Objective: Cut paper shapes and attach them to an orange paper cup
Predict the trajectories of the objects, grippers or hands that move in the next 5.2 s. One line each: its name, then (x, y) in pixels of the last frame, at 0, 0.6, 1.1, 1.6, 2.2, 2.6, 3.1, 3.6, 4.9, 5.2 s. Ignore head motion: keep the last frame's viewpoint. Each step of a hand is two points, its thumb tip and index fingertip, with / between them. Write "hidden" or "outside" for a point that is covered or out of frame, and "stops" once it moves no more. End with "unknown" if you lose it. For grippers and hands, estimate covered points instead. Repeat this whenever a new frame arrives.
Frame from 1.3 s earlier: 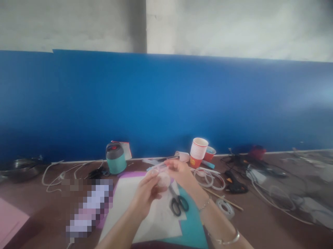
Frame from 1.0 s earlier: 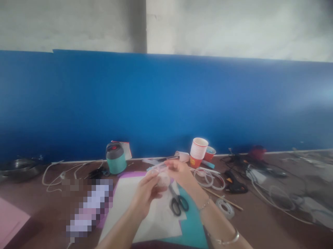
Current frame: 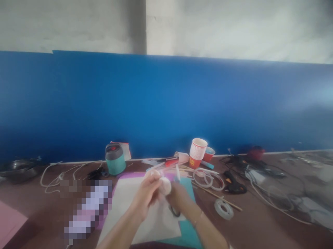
black-handled scissors: (174, 208) (174, 208) (174, 208) (174, 208) (174, 208) (174, 208) (174, 208) (174, 208) (174, 208) (176, 199)
glue stick: (207, 165) (207, 165) (207, 165) (208, 165) (201, 180) (180, 187) (187, 182) (170, 188) (159, 184) (160, 185)
teal glue stick cap: hidden hidden hidden hidden (197, 169) (177, 184) stops
white paper circle: (165, 185) (167, 190) (169, 198) (170, 207) hidden hidden hidden hidden hidden hidden
thin white paper strip: (156, 167) (160, 175) (163, 182) (162, 181) (162, 181) hidden hidden hidden (172, 186) (171, 185)
left hand: (163, 179)/(163, 182) (167, 183)/(168, 187) (169, 188)/(167, 196) (174, 193)/(171, 202) (165, 183)/(163, 191) (169, 190)/(166, 196) (168, 196)/(168, 202) (175, 194)/(176, 199) (172, 187)/(173, 194) (172, 189)/(173, 198)
right hand: (167, 193)/(164, 195) (167, 179)/(166, 183) (184, 174)/(181, 179) (207, 166)/(209, 166) (198, 164)/(194, 167) (176, 188)/(174, 185) (184, 186)/(183, 163) (171, 193)/(174, 167) (179, 187)/(181, 191) (179, 205)/(178, 187)

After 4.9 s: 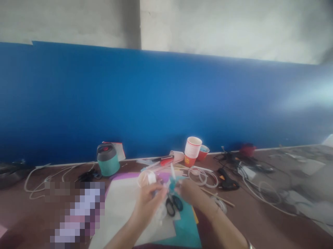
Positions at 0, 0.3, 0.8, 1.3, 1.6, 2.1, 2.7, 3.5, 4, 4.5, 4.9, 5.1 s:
black-handled scissors: (171, 200) (170, 200) (174, 193) (174, 179) (169, 183) (168, 184) (166, 185) (167, 185) (176, 178) (184, 188) (189, 196) (190, 197)
left hand: (167, 187)/(167, 194) (167, 189)/(168, 198) (167, 190)/(168, 198) (165, 190)/(166, 197) (164, 191)/(164, 199) (162, 192)/(165, 199) (156, 193)/(160, 197) (152, 192)/(156, 195) (156, 188)/(159, 193) (162, 187)/(163, 194) (164, 185)/(164, 193) (164, 184)/(164, 193)
right hand: (174, 186)/(176, 189) (174, 204)/(173, 185) (182, 204)/(173, 195) (178, 189)/(172, 179) (176, 192)/(168, 181) (175, 191)/(166, 183) (174, 195)/(166, 185) (173, 196)/(167, 190) (184, 187)/(179, 178) unknown

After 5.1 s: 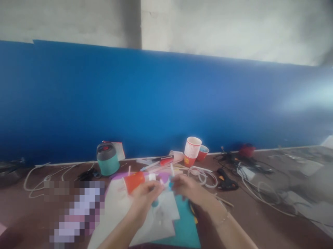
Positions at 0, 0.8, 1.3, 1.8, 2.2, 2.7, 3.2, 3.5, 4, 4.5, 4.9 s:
glue stick: (153, 188) (170, 172) (168, 177) (161, 176) (157, 179) (160, 177) (157, 179) (158, 178) (157, 178) (157, 179) (164, 182)
thin white paper strip: (165, 185) (152, 165) (154, 169) (150, 167) stops
left hand: (164, 184)/(163, 193) (152, 175)/(152, 178) (153, 175)/(154, 178) (146, 171)/(147, 175) (148, 171)/(148, 175) (146, 170)/(146, 173) stops
right hand: (176, 191)/(171, 183) (161, 176)/(162, 178) (157, 178)/(159, 184) (159, 180)/(158, 173) (157, 182)/(153, 172) (160, 180)/(156, 169) (158, 182)/(153, 172) (158, 182)/(154, 171) (157, 182)/(154, 171) (158, 182)/(154, 171) (163, 190)/(162, 185)

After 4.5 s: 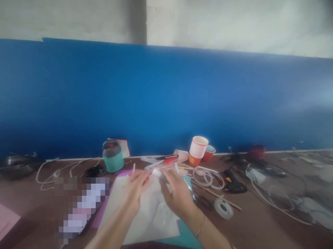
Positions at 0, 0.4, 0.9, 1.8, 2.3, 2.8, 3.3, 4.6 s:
glue stick: (162, 178) (168, 181) (171, 178) (176, 172) (172, 175) (172, 175) (172, 175) (170, 176)
white paper circle: (163, 212) (163, 212) (164, 202) (165, 184) (165, 189) stops
thin white paper strip: (155, 165) (154, 165) (155, 165) (160, 170) (158, 176) (158, 176) (159, 177) (157, 171)
left hand: (151, 170)/(151, 172) (149, 169)/(149, 172) (150, 169)/(149, 174) (158, 174)/(158, 182) (156, 179)/(158, 184) (157, 178)/(157, 184) (158, 178)/(157, 185) (158, 181)/(154, 170)
right hand: (162, 181)/(158, 170) (167, 189)/(166, 184) unknown

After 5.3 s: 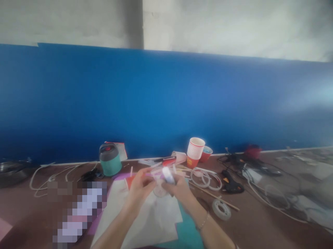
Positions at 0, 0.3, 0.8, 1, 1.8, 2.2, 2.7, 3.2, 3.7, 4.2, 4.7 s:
glue stick: (169, 176) (170, 176) (171, 175) (172, 175) (171, 175) (171, 175) (171, 176) (171, 176) (174, 172) (175, 171) (167, 181)
white paper circle: (160, 189) (161, 188) (161, 188) (166, 199) (167, 196) (166, 196) (164, 195) (163, 194) (164, 186) (164, 184) (151, 184)
left hand: (157, 181)/(152, 170) (157, 180)/(157, 179) (157, 181)/(158, 185) (163, 191)/(163, 195) (163, 190)/(163, 193) (162, 189)/(163, 193) (161, 186)/(162, 189) (162, 185)/(159, 189) (156, 179)/(158, 179) (151, 174)/(156, 181) (149, 172)/(151, 179)
right hand: (163, 184)/(164, 185) (164, 183)/(164, 182) (163, 181)/(164, 182) (164, 181)/(166, 185) (164, 182)/(170, 187) (163, 182)/(170, 188) (165, 184)/(167, 187) (165, 183)/(166, 186) (167, 179)/(167, 180) (168, 179)/(167, 179) (162, 188)/(162, 187)

